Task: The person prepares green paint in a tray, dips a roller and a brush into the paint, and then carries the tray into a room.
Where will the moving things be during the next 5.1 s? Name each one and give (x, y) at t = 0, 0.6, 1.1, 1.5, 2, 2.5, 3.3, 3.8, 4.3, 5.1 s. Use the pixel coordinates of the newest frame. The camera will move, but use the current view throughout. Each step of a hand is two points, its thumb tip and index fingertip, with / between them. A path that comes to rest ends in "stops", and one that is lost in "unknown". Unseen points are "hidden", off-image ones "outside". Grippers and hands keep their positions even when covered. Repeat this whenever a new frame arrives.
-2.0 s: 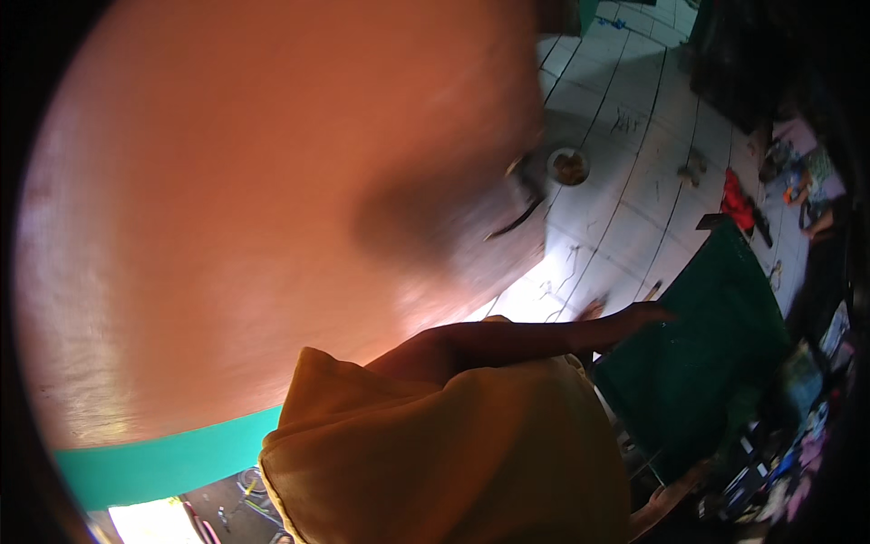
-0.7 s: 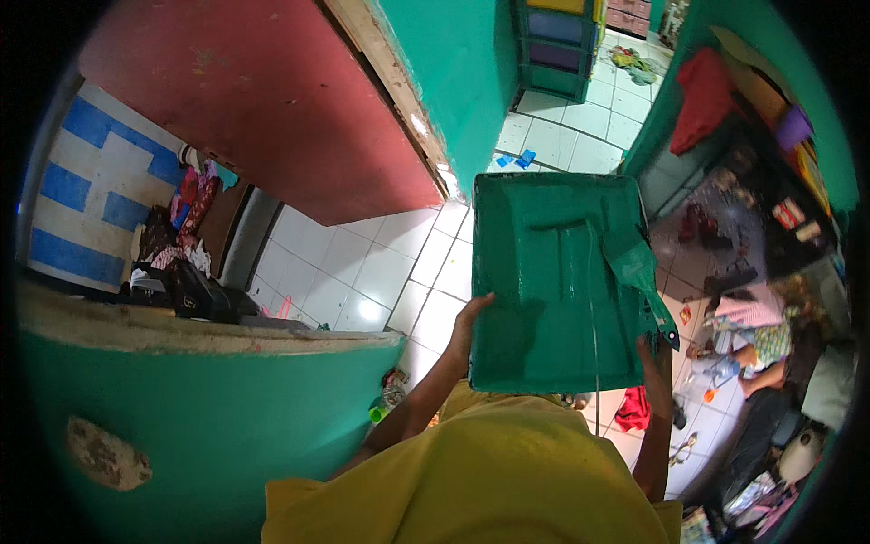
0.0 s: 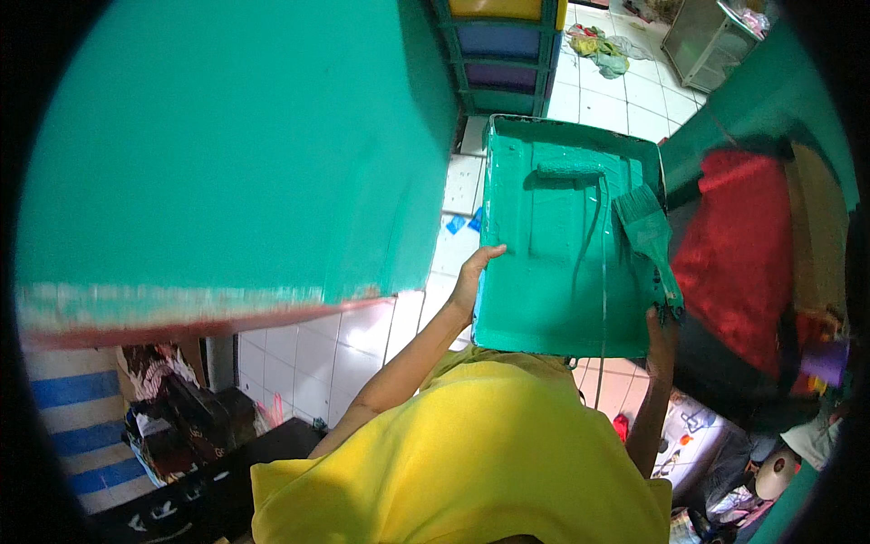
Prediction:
green paint tray: (571, 238) (647, 77) (683, 33) (666, 7) outside outside outside outside outside outside
paint roller with orange handle: (604, 272) (672, 107) (699, 52) (682, 22) outside outside outside outside outside outside
paint-covered wide brush: (650, 238) (705, 97) (726, 52) (704, 18) outside outside outside outside outside outside
left hand: (497, 252)/(517, 260) (601, 51)/(614, 67) (646, 3)/(655, 16) outside outside outside outside outside outside outside
right hand: (646, 312)/(654, 296) (703, 150)/(700, 180) (730, 84)/(731, 105) (713, 43)/(718, 58) (705, 9)/(707, 21) outside outside outside outside outside

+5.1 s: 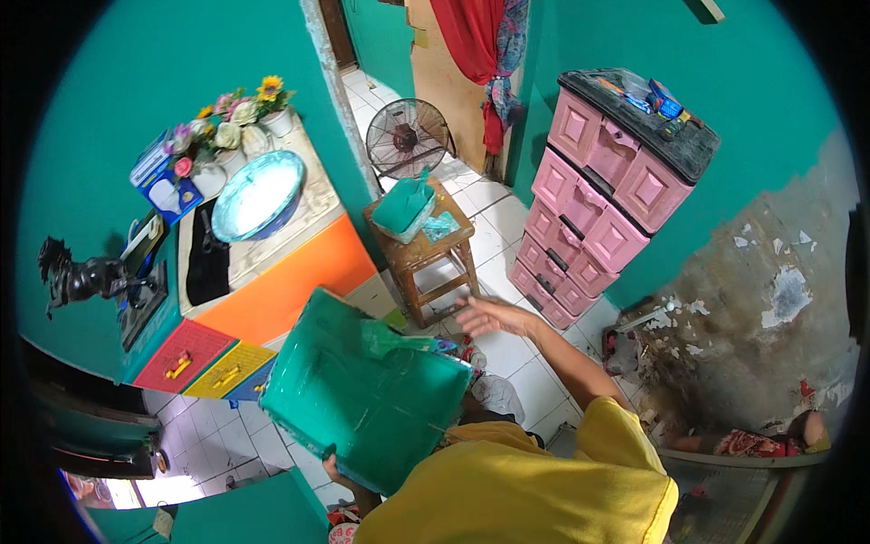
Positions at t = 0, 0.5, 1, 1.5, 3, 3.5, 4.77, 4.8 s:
green paint tray: (364, 392) (379, 388) (371, 402) (362, 424) (347, 533) (348, 535) (340, 525) (342, 519)
paint roller with orange handle: (381, 385) (390, 392) (386, 388) (370, 407) (364, 519) (364, 520) (386, 504) (387, 500)
paint-covered wide brush: (394, 341) (390, 340) (367, 343) (347, 369) (333, 519) (338, 521) (306, 484) (308, 476)
small square paint tub with brush: (404, 208) (404, 208) (428, 204) (434, 218) (304, 464) (300, 478) stops
left hand: (331, 454)/(335, 430) (356, 457)/(356, 440) (373, 468)/(375, 456) (372, 486)/(374, 472) outside outside outside outside
right hand: (475, 298)/(460, 303) (447, 205)/(446, 214) (435, 209)/(436, 215) (470, 211)/(473, 217) (340, 448)/(335, 438) (339, 467)/(340, 455) (469, 266)/(482, 263) (466, 257)/(480, 254)

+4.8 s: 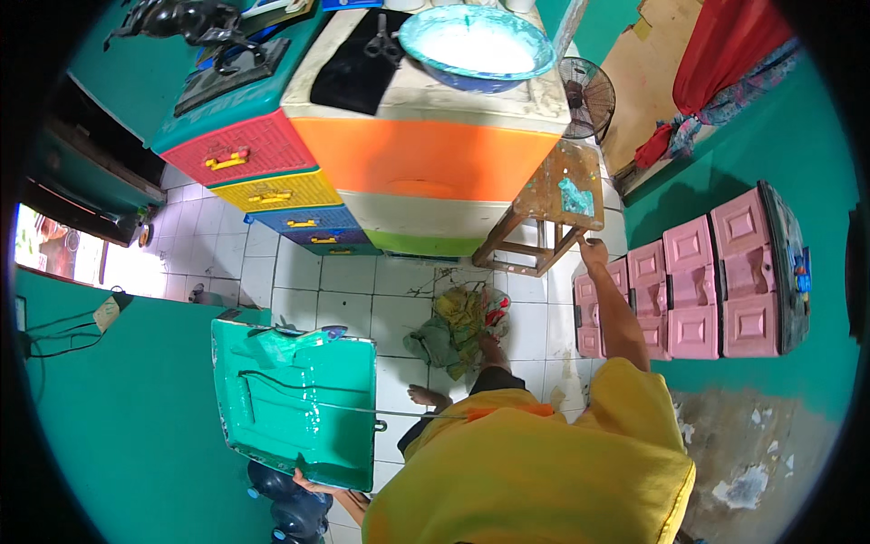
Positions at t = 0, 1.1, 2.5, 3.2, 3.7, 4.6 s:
green paint tray: (295, 403) (335, 397) (341, 402) (348, 413) (326, 385) (336, 383)
paint roller with orange handle: (351, 409) (391, 395) (402, 390) (404, 401) (384, 383) (382, 389)
paint-covered wide brush: (290, 343) (314, 336) (321, 329) (319, 349) (327, 333) (356, 317)
paint-spattered wooden stool: (560, 189) (560, 189) (560, 189) (547, 183) (556, 226) (558, 282)
crumpled green-stained rag: (576, 197) (594, 189) hidden hidden hidden hidden
left hand: (295, 474)/(292, 460) (348, 461)/(342, 449) (355, 476)/(347, 461) (370, 499)/(362, 485) (341, 434)/(338, 419) (309, 458)/(309, 447)
right hand: (573, 239)/(584, 245) (610, 194)/(602, 194) (655, 213)/(649, 214) (561, 212)/(556, 213) (571, 254)/(566, 257) (564, 317)/(556, 324)

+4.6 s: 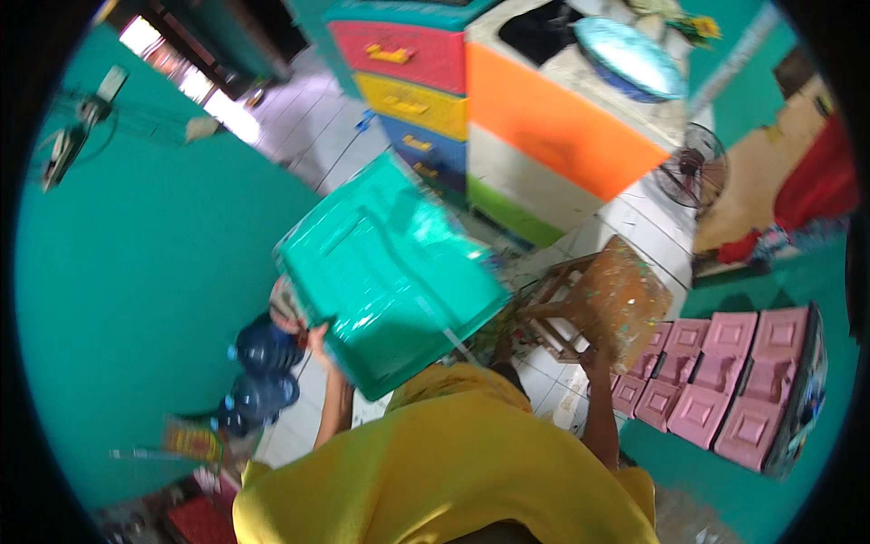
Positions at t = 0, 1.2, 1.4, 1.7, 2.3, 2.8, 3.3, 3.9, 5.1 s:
green paint tray: (387, 275) (441, 265) (448, 263) (429, 251) (397, 250) (386, 247) (391, 242) (389, 239) (553, 293)
paint roller with orange handle: (424, 302) (472, 301) (483, 304) (511, 345) (523, 350) (513, 329) (440, 273) (452, 294) (560, 345)
paint-covered wide brush: (438, 228) (502, 232) (508, 224) (486, 209) (447, 203) (428, 194) (441, 195) (438, 199) (612, 281)
left hand: (321, 327)/(327, 319) (375, 304)/(395, 283) (381, 299)/(401, 279) (367, 291)/(385, 270) (340, 294)/(355, 273) (330, 294)/(347, 275) (338, 289)/(356, 270) (334, 287)/(347, 265) (468, 321)/(493, 293)
right hand: (602, 339)/(591, 343) (538, 425)/(540, 399) (558, 445)/(561, 420) (589, 482)/(592, 461) (616, 472)/(617, 449) (623, 457)/(623, 434) (534, 376)/(530, 349) (551, 406)/(548, 382) (674, 391)/(675, 394)

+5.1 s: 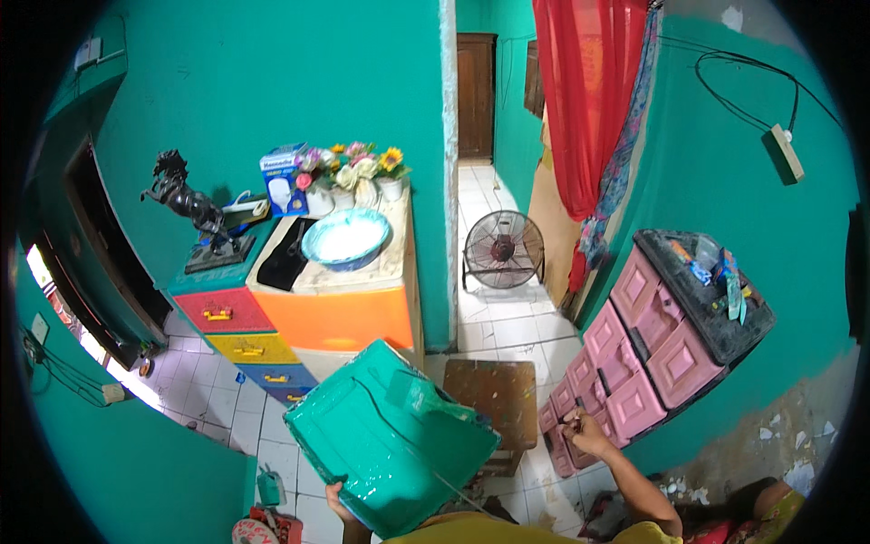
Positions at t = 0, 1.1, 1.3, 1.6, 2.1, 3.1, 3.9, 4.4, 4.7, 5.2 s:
green paint tray: (390, 435) (527, 326) (529, 311) (544, 304) (537, 327) (526, 341) (525, 345) (507, 341) (504, 329) (509, 321)
paint roller with orange handle: (424, 465) (561, 353) (565, 338) (586, 328) (586, 335) (572, 344) (567, 351) (544, 356) (534, 347) (535, 337)
paint-covered wide brush: (428, 400) (562, 277) (569, 262) (587, 256) (602, 279) (575, 279) (567, 287) (554, 289) (539, 285) (543, 275)
paint-spattered wooden stool: (495, 403) (495, 403) (495, 403) (495, 403) (495, 403) (514, 439) (517, 450) (506, 457) (501, 446) (511, 433)
left hand: (339, 483)/(349, 458) (472, 335)/(473, 334) (475, 315)/(473, 313) (493, 293)/(488, 289) (482, 316)/(481, 312) (463, 336)/(463, 331) (459, 347)/(461, 341) (440, 354)/(444, 349) (443, 353)/(447, 344) (451, 338)/(452, 332)
right hand: (571, 422)/(573, 423) (697, 324)/(718, 328) (698, 325)/(718, 331) (712, 320)/(721, 327) (624, 457)/(620, 458) (540, 402)/(541, 408) (527, 449)/(523, 459) (524, 425)/(545, 411) (509, 401)/(523, 389) (532, 392)/(546, 394)

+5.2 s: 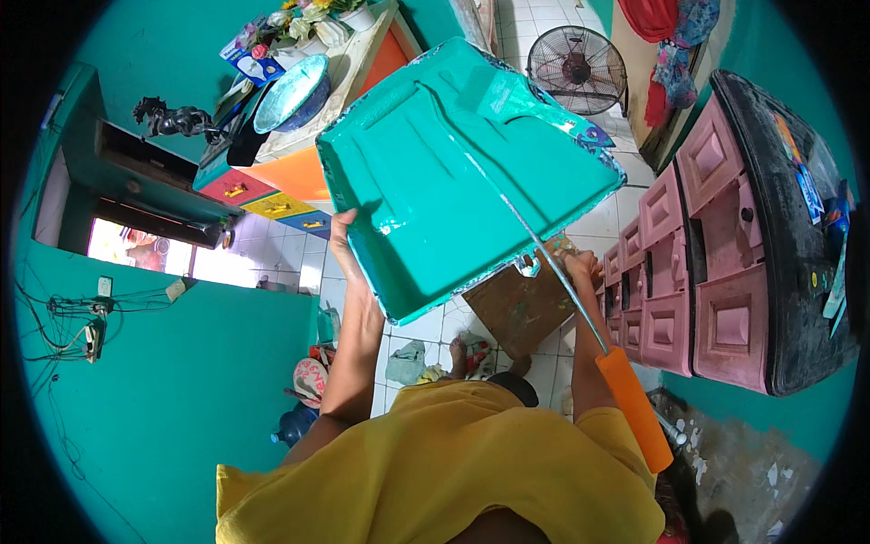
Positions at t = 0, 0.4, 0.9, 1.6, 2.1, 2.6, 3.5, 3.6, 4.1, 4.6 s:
green paint tray: (462, 177) (471, 184) (485, 195) (453, 197) (446, 210) (451, 208) (436, 195) (436, 199) (472, 203) (470, 193)
paint roller with orange handle: (506, 204) (518, 213) (543, 224) (520, 222) (512, 248) (514, 252) (497, 226) (496, 234) (532, 242) (527, 235)
paint-covered wide brush: (527, 106) (543, 115) (558, 109) (523, 124) (515, 155) (522, 156) (499, 136) (501, 142) (547, 146) (549, 147)
paint-spattered wooden stool: (523, 302) (529, 304) (524, 309) (532, 316) (520, 328) (500, 320) (495, 321) (492, 323) stops
left hand: (350, 210)/(372, 196) (359, 213)/(377, 200) (369, 214)/(385, 198) (354, 207)/(387, 188) (363, 206)/(409, 191) (373, 196)/(415, 187) (354, 197)/(395, 186) (357, 199)/(397, 188) (384, 199)/(421, 190) (384, 191)/(425, 184)
right hand: (560, 256)/(581, 261) (569, 254)/(587, 261) (572, 266)/(587, 280) (598, 288)/(609, 292) (569, 322)/(558, 325) (549, 304)/(545, 308) (508, 321)/(496, 320) (509, 323)/(504, 329) (515, 319)/(555, 308) (521, 332)/(562, 319)

